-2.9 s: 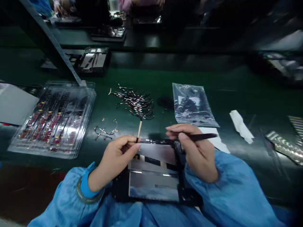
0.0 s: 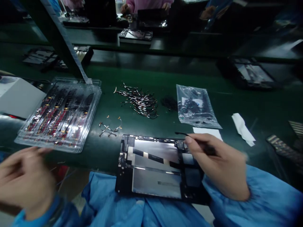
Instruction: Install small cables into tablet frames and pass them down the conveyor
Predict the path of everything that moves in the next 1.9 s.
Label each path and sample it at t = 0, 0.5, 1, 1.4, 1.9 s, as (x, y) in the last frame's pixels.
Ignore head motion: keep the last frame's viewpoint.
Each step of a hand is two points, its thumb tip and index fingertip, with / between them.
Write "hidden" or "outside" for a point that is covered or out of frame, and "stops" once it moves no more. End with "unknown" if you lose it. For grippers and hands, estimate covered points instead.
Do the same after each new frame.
black tweezers: (206, 148) (163, 160) (164, 158) (169, 160) (174, 165)
small black flex cable: (182, 134) (160, 141) (159, 141) (162, 139) (166, 140)
right hand: (185, 139)/(182, 139) (173, 151)/(162, 144) (170, 150)/(162, 144) (173, 150)/(164, 143) (183, 155)/(173, 147)

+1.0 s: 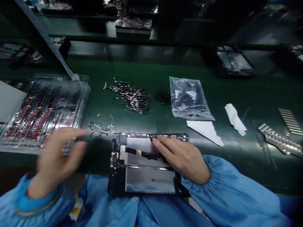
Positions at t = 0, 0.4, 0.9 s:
black tweezers: (156, 156) (161, 157) (167, 162)
small black flex cable: (151, 138) (154, 136) (158, 136)
right hand: (162, 147)/(155, 141) (165, 147)/(156, 140) (176, 151)/(165, 144)

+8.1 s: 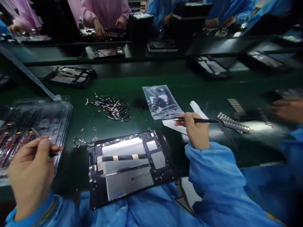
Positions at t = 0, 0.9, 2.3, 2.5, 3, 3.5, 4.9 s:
black tweezers: (194, 120) (182, 114) (139, 128) (139, 129) (130, 147) (136, 159) (165, 126)
small black flex cable: (38, 134) (77, 124) (99, 130) (102, 130) (113, 133) (115, 138) (148, 124)
left hand: (51, 141)/(48, 138) (86, 133)/(84, 132) (104, 140)/(105, 142) (106, 141)/(108, 144) (113, 146)/(116, 147) (113, 151)/(116, 154) unknown
right hand: (186, 112)/(179, 117) (169, 114)/(172, 113) (123, 132)/(130, 132) (124, 135)/(128, 135) (128, 143)/(116, 139) (131, 144)/(125, 146) (148, 124)/(152, 125)

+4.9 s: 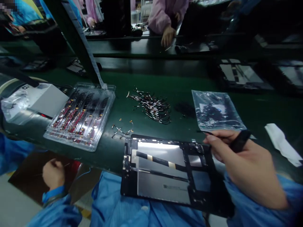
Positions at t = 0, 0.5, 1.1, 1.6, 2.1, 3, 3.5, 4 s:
black tablet frame with silver panel: (168, 173) (168, 173) (168, 173) (168, 173) (168, 173) (168, 173) (165, 165) (140, 121)
black rectangular mat: (223, 186) (223, 186) (223, 186) (223, 186) (223, 186) (223, 186) (211, 194) (176, 178)
black tweezers: (237, 143) (171, 159) (166, 160) (178, 167) (177, 165) (179, 167) (231, 177) (239, 183)
small black flex cable: (204, 132) (169, 140) (164, 141) (168, 141) (170, 141) (172, 141) hidden hidden
right hand: (206, 134)/(208, 135) (179, 149)/(171, 143) (174, 150)/(166, 145) (188, 157)/(174, 149) (186, 155)/(175, 148) (193, 158)/(180, 149) (214, 165)/(213, 168) (215, 174)/(200, 163)

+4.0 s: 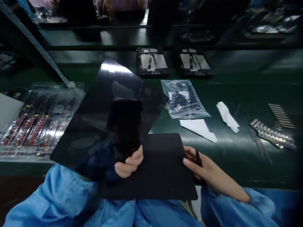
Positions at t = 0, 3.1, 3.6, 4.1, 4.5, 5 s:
black tablet frame with silver panel: hidden (151, 57) (148, 100) (145, 162) (148, 155) (148, 155)
black tweezers: (198, 159) hidden hidden (270, 139) (214, 125) (208, 116)
small black flex cable: hidden hidden (83, 128) (99, 129) (92, 129) (96, 127)
left hand: (143, 148)/(133, 159) (27, 135)/(35, 139) (98, 127)/(105, 132) (113, 136)/(106, 141) (109, 135)/(116, 132) (109, 129)/(114, 132)
right hand: (181, 156)/(172, 148) (155, 43)/(154, 48) unknown

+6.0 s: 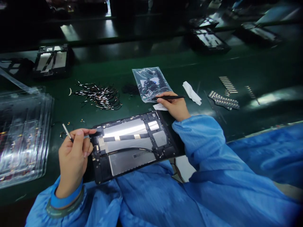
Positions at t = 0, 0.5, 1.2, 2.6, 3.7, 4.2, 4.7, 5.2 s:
black tweezers: (169, 98) (169, 98) (152, 113) (136, 107) (126, 155) (139, 119) (134, 130) (127, 137)
small black flex cable: (67, 132) (66, 132) (103, 133) (99, 133) (100, 139) (116, 116) (129, 119) (127, 124)
left hand: (83, 130)/(90, 133) (82, 131)/(89, 133) (113, 139)/(119, 129) (101, 145)/(112, 148) (101, 147)/(118, 141) (92, 156)/(103, 149) unknown
right hand: (157, 100)/(158, 98) (157, 100)/(158, 98) (138, 120)/(140, 119) (121, 114)/(128, 114) (123, 141)/(118, 143) (116, 122)/(119, 128) (136, 123)/(129, 119) (135, 128)/(130, 123)

